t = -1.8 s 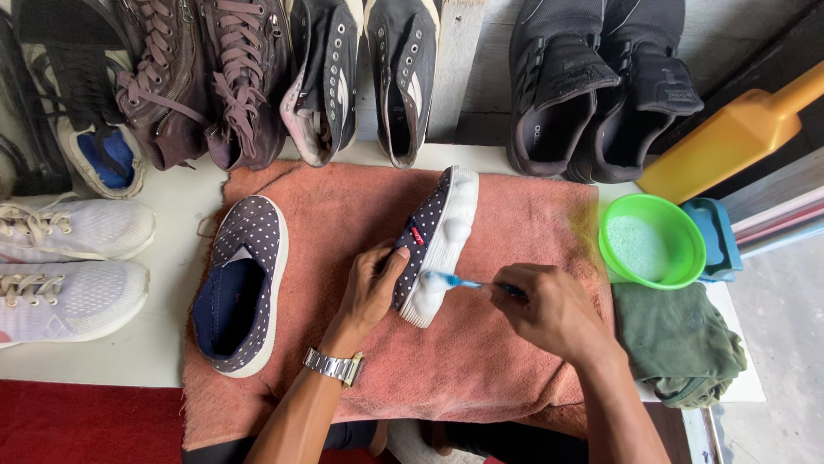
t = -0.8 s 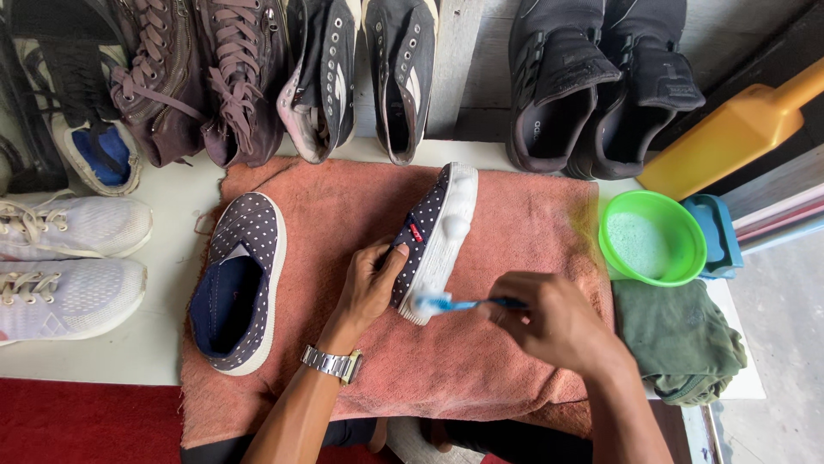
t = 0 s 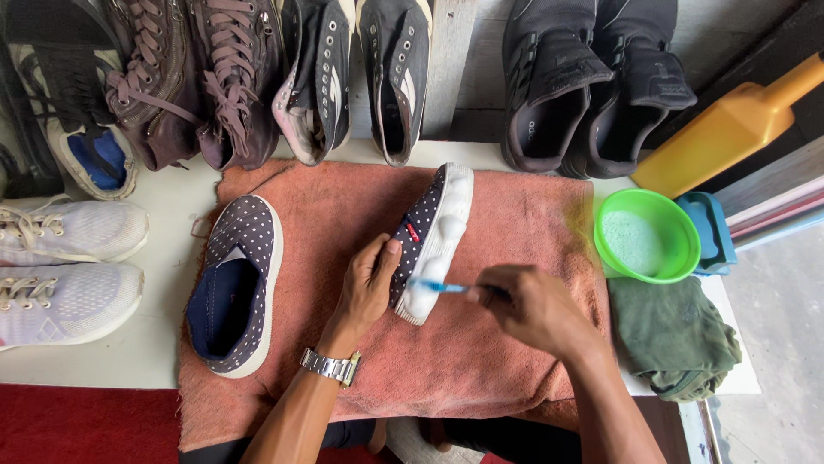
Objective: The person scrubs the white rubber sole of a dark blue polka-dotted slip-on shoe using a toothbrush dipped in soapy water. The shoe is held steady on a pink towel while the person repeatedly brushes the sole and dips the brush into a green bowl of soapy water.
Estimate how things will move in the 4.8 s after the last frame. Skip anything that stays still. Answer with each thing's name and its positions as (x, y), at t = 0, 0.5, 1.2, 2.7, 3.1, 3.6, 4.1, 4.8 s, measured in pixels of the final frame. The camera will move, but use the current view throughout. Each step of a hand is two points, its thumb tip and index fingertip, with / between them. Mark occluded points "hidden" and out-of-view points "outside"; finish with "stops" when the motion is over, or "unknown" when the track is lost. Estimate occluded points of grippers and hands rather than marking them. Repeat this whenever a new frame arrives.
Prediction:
dark blue polka-dot slip-on shoe: (429, 244) (430, 264) stops
blue toothbrush: (461, 290) (488, 257) (484, 264) (490, 241) (498, 235) (533, 227) (516, 224) (521, 222)
left hand: (396, 246)/(398, 266) (392, 253)/(389, 278) (386, 251)/(383, 278) (389, 251)/(389, 271) stops
right hand: (478, 295)/(476, 302) (502, 273)/(504, 278) (495, 274)/(501, 285) (500, 253)/(506, 268) (511, 251)/(514, 265) (541, 239)/(532, 259) (525, 230)/(529, 250) (529, 229)/(536, 249)

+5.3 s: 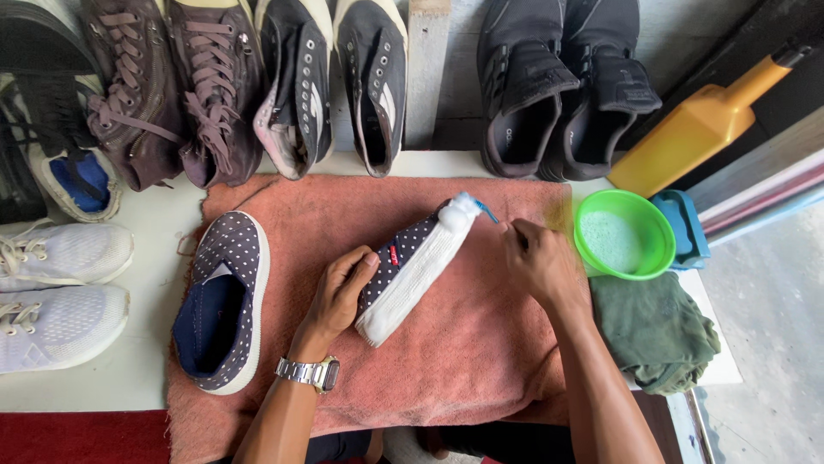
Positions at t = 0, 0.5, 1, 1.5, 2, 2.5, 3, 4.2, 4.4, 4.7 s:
blue toothbrush: (498, 223) (496, 224) (495, 231) (490, 233) (490, 237) (498, 227) (487, 238) (498, 224) (490, 229) (487, 232)
right hand: (504, 229)/(515, 251) (506, 231)/(510, 249) (502, 237)/(503, 251) (499, 241)/(505, 256) (498, 244)/(499, 256) (508, 238)/(511, 252) (496, 246)/(499, 259) (508, 228)/(509, 243) (499, 237)/(498, 245) (497, 240)/(497, 248)

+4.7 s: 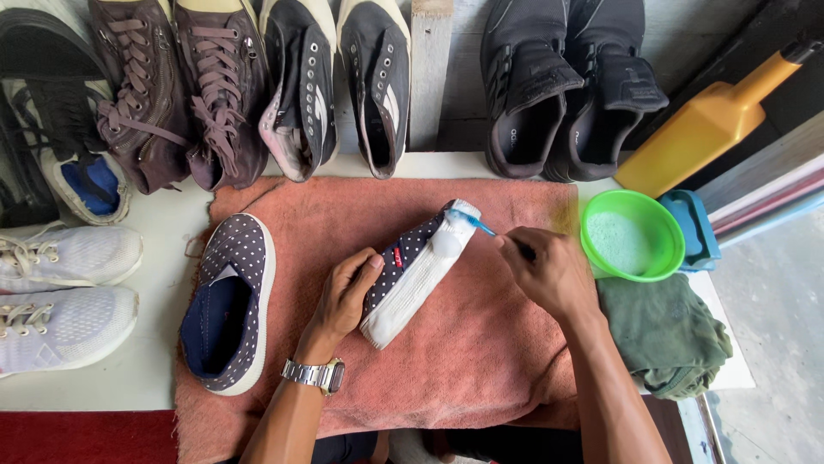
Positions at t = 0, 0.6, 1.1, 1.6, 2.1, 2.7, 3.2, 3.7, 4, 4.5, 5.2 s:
blue toothbrush: (492, 233) (490, 238) (504, 225) (503, 228) (488, 239) (487, 238) (516, 222) (475, 241) (509, 225) (503, 220) (494, 234)
left hand: (379, 260)/(379, 280) (382, 261)/(382, 276) (380, 260)/(379, 280) (381, 259)/(381, 281) (379, 261)/(379, 282) (379, 259)/(378, 280) (371, 253)/(372, 272) (369, 249)/(375, 262) (378, 257)/(385, 273) (379, 259)/(381, 278) (376, 256)/(379, 276)
right hand: (501, 241)/(502, 249) (499, 244)/(500, 254) (513, 235)/(511, 242) (510, 238)/(512, 246) (498, 247)/(499, 255) (497, 246)/(502, 261) (524, 228)/(515, 251) (477, 250)/(475, 274) (516, 227)/(511, 246) (510, 226)/(513, 230) (499, 240)/(496, 264)

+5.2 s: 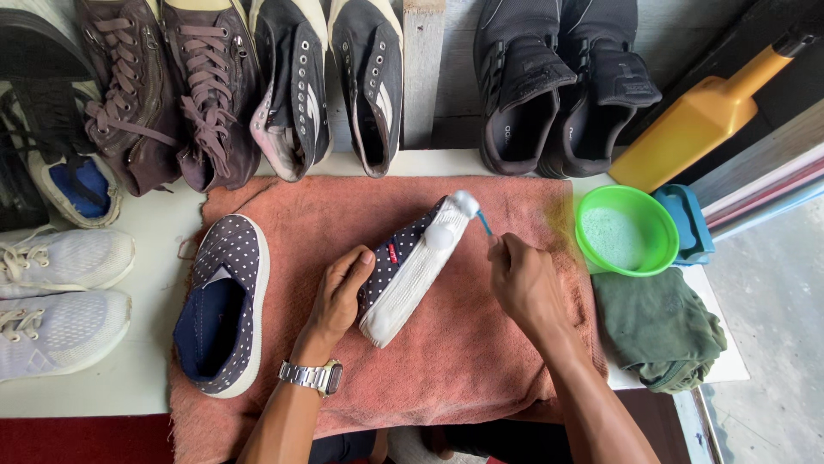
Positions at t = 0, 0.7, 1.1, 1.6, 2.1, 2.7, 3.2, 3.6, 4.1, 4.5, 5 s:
blue toothbrush: (489, 232) (495, 222) (500, 219) (492, 227) (489, 227) (492, 229) (491, 236) (483, 247) (498, 225) (500, 216) (494, 226)
right hand: (495, 238)/(492, 262) (501, 224)/(507, 247) (508, 226)/(512, 240) (500, 235)/(506, 253) (499, 239)/(505, 253) (503, 238)/(505, 253) (499, 241)/(503, 256) (490, 254)/(496, 268) (503, 234)/(511, 247) (511, 223)/(515, 246) (500, 229)/(505, 250)

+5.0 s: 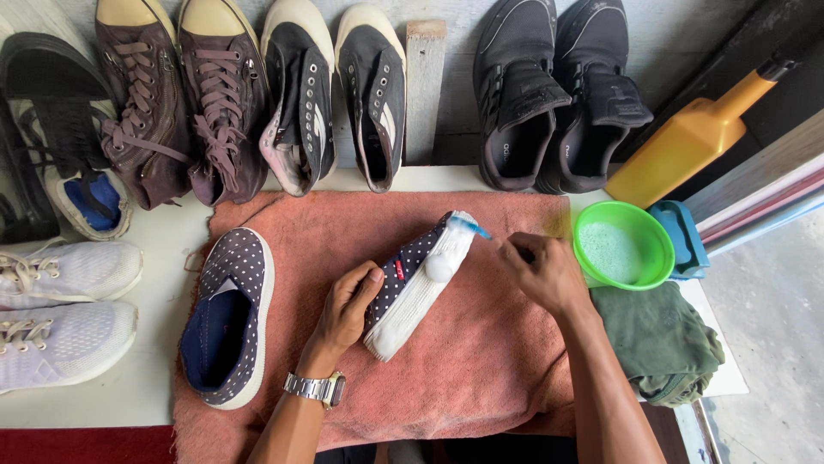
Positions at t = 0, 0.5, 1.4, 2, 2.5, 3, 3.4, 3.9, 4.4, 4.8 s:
blue toothbrush: (492, 240) (487, 251) (487, 257) (471, 278) (486, 261) (461, 297) (482, 269) (468, 281) (458, 289) (469, 267)
right hand: (498, 243)/(503, 263) (496, 258)/(501, 271) (497, 263)/(502, 282) (480, 287)/(489, 300) (494, 266)/(502, 280) (477, 306)/(484, 312) (491, 277)/(501, 291) (478, 288)/(488, 303) (474, 296)/(481, 310) (476, 276)/(484, 284)

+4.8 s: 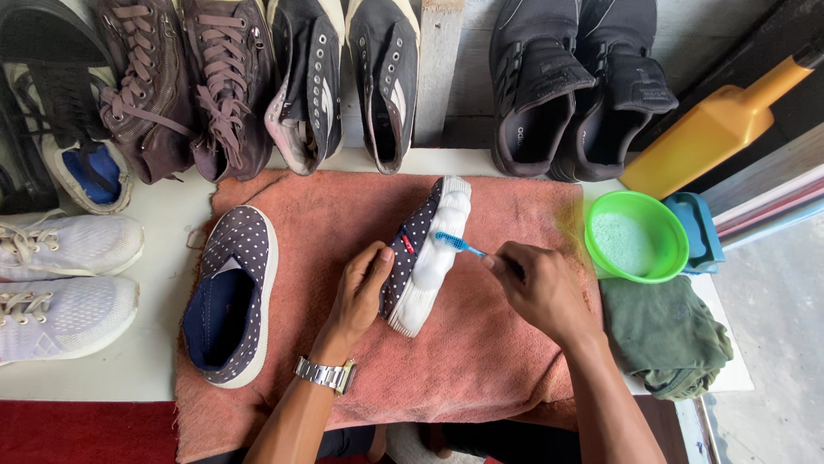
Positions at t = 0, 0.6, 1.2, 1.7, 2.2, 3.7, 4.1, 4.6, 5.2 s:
blue toothbrush: (480, 254) (480, 251) (477, 257) (468, 280) (473, 266) (461, 292) (455, 304) (461, 292) (467, 285)
left hand: (394, 252)/(393, 272) (400, 255)/(395, 253) (401, 255)/(398, 250) (400, 253)/(399, 250) (400, 253)/(399, 250) (399, 252)/(402, 276) (397, 250)/(399, 275) stops
right hand: (488, 263)/(496, 272) (492, 261)/(497, 269) (493, 268)/(494, 272) (480, 287)/(486, 296) (489, 279)/(493, 286) (477, 302)/(483, 310) (466, 308)/(472, 318) (476, 300)/(480, 310) (483, 294)/(486, 303)

